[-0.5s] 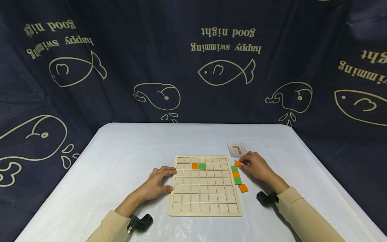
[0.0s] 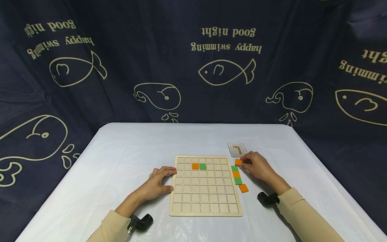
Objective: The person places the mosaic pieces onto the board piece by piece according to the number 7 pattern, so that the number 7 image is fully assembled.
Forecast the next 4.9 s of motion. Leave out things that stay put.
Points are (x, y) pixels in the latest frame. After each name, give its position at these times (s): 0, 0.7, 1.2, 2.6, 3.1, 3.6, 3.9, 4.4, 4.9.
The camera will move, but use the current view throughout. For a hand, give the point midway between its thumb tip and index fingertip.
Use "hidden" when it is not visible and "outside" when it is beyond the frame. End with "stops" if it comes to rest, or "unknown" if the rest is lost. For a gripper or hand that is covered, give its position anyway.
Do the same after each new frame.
orange square tile: (239, 163) (233, 162) (226, 163) (211, 164) stops
right hand: (242, 163) (236, 162) (228, 164) (213, 166) stops

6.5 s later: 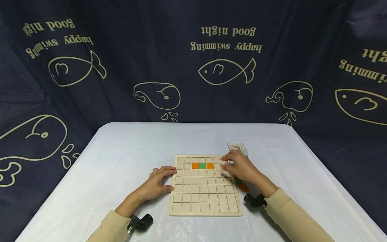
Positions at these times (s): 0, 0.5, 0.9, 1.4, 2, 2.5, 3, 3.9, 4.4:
right hand: (222, 164) (230, 167) (236, 171) (240, 175) (241, 182) (241, 184) (242, 185) (242, 187) (242, 188)

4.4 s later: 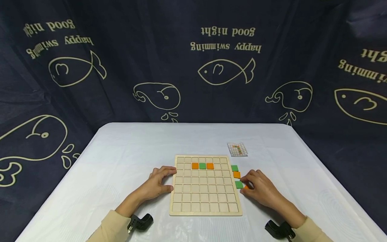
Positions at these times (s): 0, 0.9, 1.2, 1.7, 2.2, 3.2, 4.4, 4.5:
green square tile: (239, 185) (239, 185) (239, 184) (234, 180) (226, 177) (214, 172) stops
right hand: (242, 188) (243, 187) (243, 185) (238, 182) (230, 178) (217, 173) (213, 174) (213, 174)

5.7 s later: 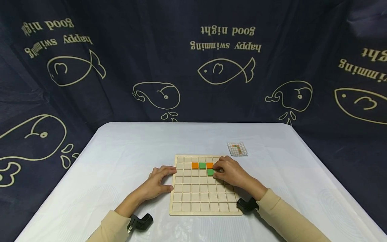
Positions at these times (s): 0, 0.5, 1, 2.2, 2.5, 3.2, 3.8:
right hand: (213, 174) (220, 171) (230, 173) (247, 188) (249, 190) (251, 192) (252, 193)

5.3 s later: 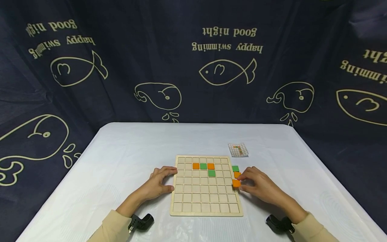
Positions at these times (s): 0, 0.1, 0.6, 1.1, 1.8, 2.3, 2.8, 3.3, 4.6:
orange square tile: (236, 184) (234, 182) (223, 179) (217, 178) (213, 179) stops
right hand: (240, 186) (237, 184) (226, 181) (220, 180) (215, 181) (215, 182) (214, 183) (214, 183) (229, 174)

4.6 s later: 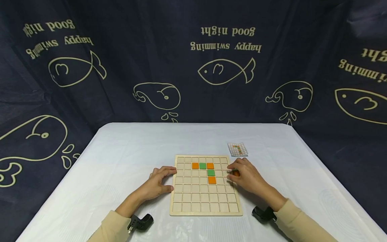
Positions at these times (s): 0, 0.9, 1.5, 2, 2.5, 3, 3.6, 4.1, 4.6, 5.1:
right hand: (229, 174) (237, 169) (237, 168) (238, 167) (238, 166) (238, 167) stops

